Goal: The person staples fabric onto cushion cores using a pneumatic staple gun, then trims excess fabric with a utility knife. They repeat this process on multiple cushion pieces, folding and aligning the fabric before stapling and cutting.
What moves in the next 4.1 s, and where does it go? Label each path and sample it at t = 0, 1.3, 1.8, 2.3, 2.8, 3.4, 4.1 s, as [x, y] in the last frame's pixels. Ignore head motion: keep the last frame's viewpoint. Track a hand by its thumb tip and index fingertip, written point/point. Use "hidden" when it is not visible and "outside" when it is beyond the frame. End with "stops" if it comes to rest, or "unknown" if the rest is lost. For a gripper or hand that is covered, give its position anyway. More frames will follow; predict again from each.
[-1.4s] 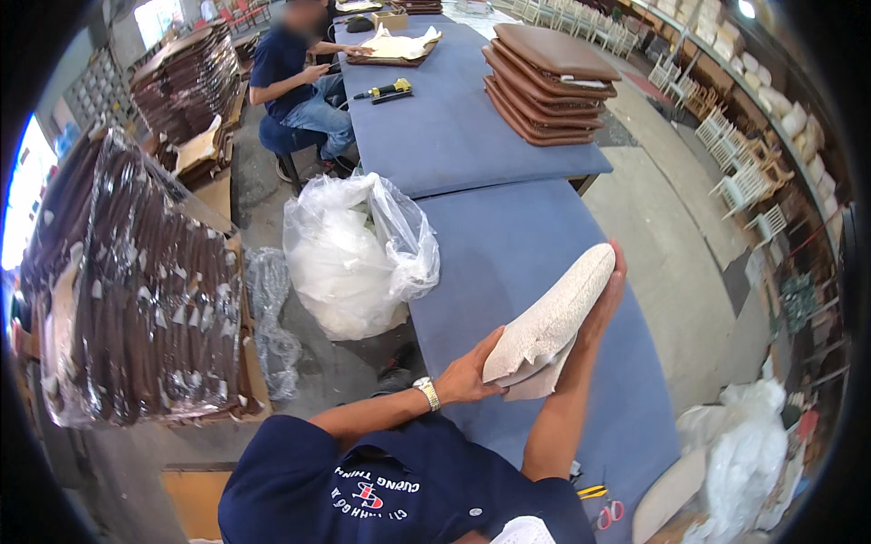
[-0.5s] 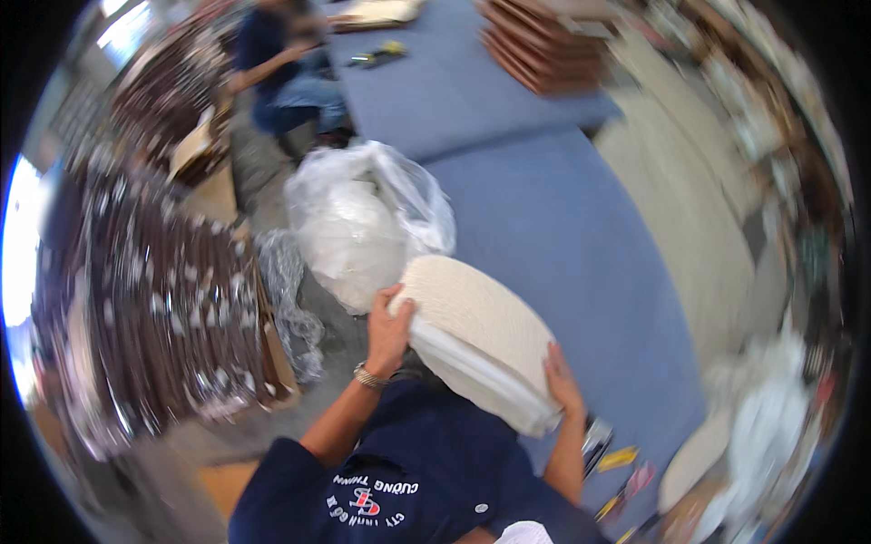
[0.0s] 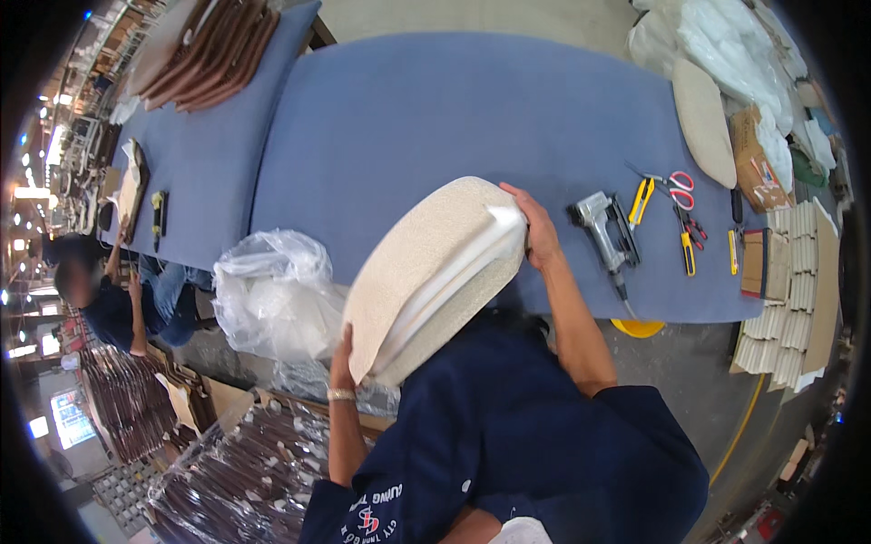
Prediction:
cushion with beige fabric cover: [433, 279] [350, 204] [365, 189] [378, 193] [379, 194] [401, 223] [398, 217]
left hand: [347, 326]/[366, 332] [351, 147]/[348, 148] [362, 149]/[359, 150] [372, 151]/[371, 156] [366, 150]/[374, 155] [393, 147]/[408, 165] [363, 104]/[373, 110]
right hand: [518, 191]/[498, 183] [361, 154]/[360, 142] [376, 146]/[378, 142] [383, 161]/[383, 154] [398, 171]/[396, 161] [392, 171]/[395, 166] [382, 126]/[384, 122]

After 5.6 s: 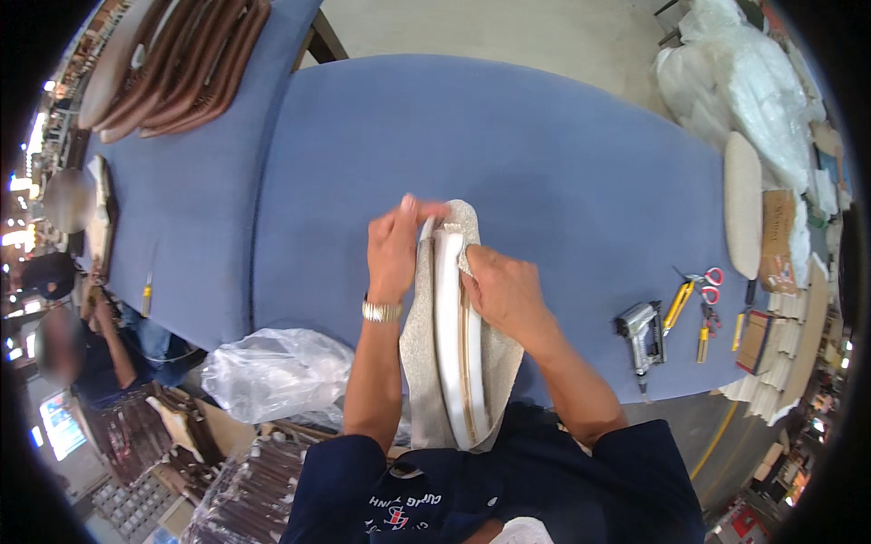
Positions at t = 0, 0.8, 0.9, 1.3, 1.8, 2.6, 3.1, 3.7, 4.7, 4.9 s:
cushion with beige fabric cover: [455, 330] [451, 319] [451, 319] [456, 321] [455, 317] [450, 300] [439, 308] [440, 302] [427, 296] [428, 298]
silver pneumatic staple gun: [641, 336] [641, 336] [641, 336] [641, 326] [555, 255] [527, 254] [505, 274] [512, 264] [513, 266] [523, 263]
left hand: [425, 201]/[446, 200] [448, 229]/[459, 196] [448, 230]/[459, 195] [451, 232]/[467, 188] [455, 244]/[471, 193] [462, 248]/[482, 193] [442, 236]/[468, 192] [449, 239]/[470, 192] [442, 235]/[466, 188] [442, 205]/[472, 188]
right hand: [463, 274]/[476, 267] [533, 291]/[538, 285] [604, 314]/[614, 300] [636, 345]/[656, 303] [544, 279]/[528, 213] [516, 291]/[471, 212] [499, 302]/[467, 223] [494, 288]/[456, 206] [473, 295]/[451, 209] [482, 291]/[455, 205]

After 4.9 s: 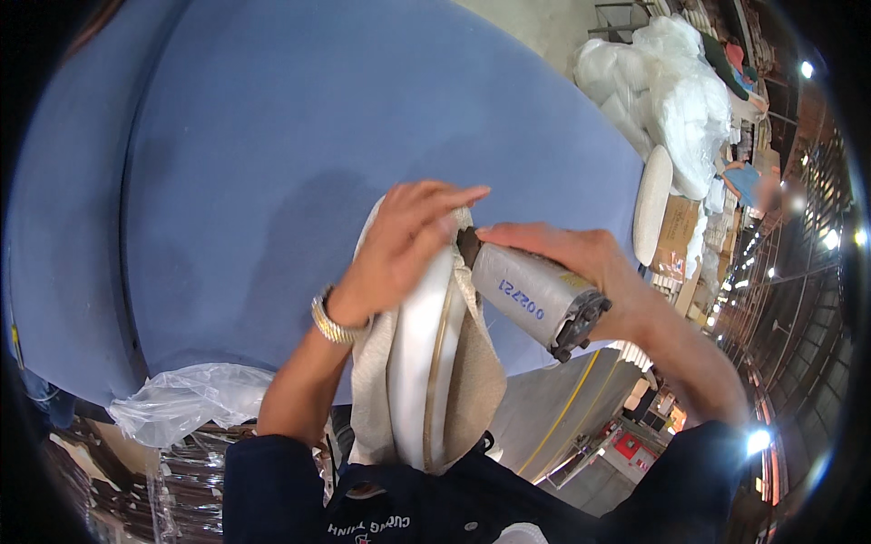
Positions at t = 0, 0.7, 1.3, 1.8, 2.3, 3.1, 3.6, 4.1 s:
cushion with beige fabric cover: [426, 340] [427, 330] [425, 330] [405, 335] [697, 538] [475, 384] [450, 358] [394, 382]
left hand: [441, 215]/[473, 191] [464, 181]/[463, 216] [459, 172]/[458, 210] [413, 142]/[422, 176] outside/[640, 541] [478, 457]/[479, 438] [458, 417]/[446, 385] [374, 420]/[320, 411]
right hand: [524, 346]/[485, 232] [522, 340]/[489, 226] [510, 310]/[488, 225] [517, 308]/[526, 258] [619, 309]/[628, 252] [492, 345]/[470, 292] [445, 356]/[473, 301] [478, 321]/[486, 286]

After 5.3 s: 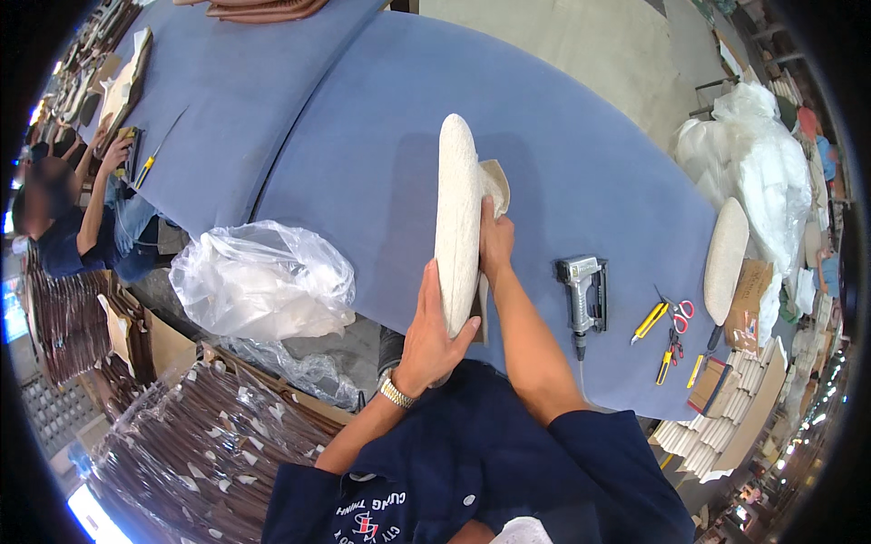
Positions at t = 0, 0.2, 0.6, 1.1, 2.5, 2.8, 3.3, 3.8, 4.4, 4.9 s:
cushion with beige fabric cover: [461, 228] [467, 251] [452, 250] [456, 245] [447, 240] [455, 244] [466, 237] [446, 244] [439, 235] [459, 244]
left hand: [474, 321]/[427, 263] [490, 233]/[444, 170] [463, 161]/[416, 130] [488, 104]/[483, 148] [448, 350]/[404, 305] [476, 249]/[434, 192] [482, 301]/[439, 247] [419, 346]/[395, 302] [439, 285]/[403, 225] [468, 239]/[428, 178]
right hand: [489, 201]/[483, 219] [495, 209]/[486, 233] [484, 168]/[479, 184] [482, 165]/[478, 184] [478, 218]/[469, 227] [477, 227]/[474, 233] [483, 228]/[479, 232] [454, 267]/[447, 265] [482, 172]/[481, 191] [478, 182]/[470, 188]

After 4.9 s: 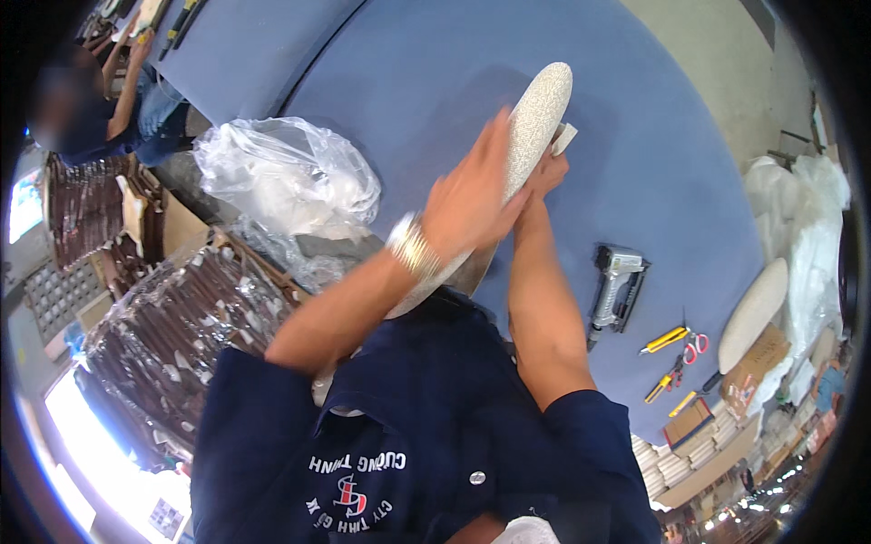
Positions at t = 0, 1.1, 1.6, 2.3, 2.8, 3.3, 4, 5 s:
cushion with beige fabric cover: [506, 188] [445, 182] [526, 208] [479, 217] [486, 190] [523, 216] [471, 200] [477, 151]
left hand: [520, 189]/[493, 107] [366, 223]/[390, 207] [424, 224]/[458, 227] [452, 278]/[412, 237] [429, 244]/[418, 212] [407, 78]/[454, 90] [486, 96]/[454, 59] [483, 78]/[484, 48]
right hand: [545, 127]/[534, 131] [491, 282]/[492, 265] [438, 310]/[455, 303] [431, 237]/[461, 243] [463, 180]/[475, 170] [552, 272]/[576, 219] [529, 155]/[534, 138] [512, 52]/[505, 59]

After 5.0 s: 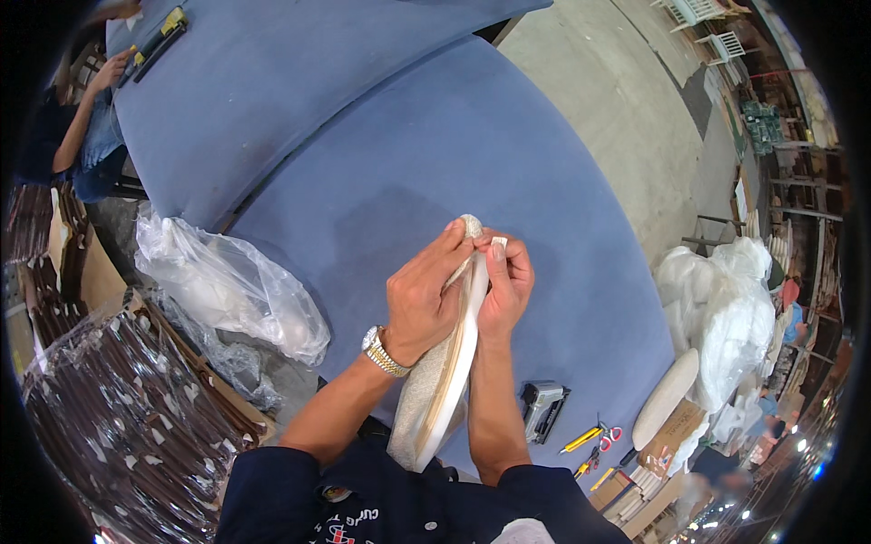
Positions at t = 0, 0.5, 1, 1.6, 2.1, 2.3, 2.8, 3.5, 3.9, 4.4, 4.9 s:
cushion with beige fabric cover: [446, 347] [459, 349] [460, 349] [473, 333] [479, 338] [483, 337] [469, 353] [473, 365] [467, 359] [474, 357] [482, 356]
left hand: [459, 266]/[469, 238] [501, 213]/[503, 248] [532, 232]/[499, 265] [491, 261]/[504, 233] [510, 288]/[511, 226] [514, 314]/[507, 240] [479, 268]/[506, 228] [515, 247]/[533, 220] [511, 245]/[535, 221] [518, 229]/[524, 225] [518, 242]/[531, 227]
right hand: [495, 246]/[486, 252] [509, 260]/[508, 269] [500, 286]/[499, 296] [521, 299]/[515, 305] [520, 291]/[516, 299] [526, 283]/[521, 291] [528, 261]/[518, 269] [561, 247]/[549, 257] [551, 249]/[536, 259] [542, 256]/[532, 264] [529, 305]/[536, 298]

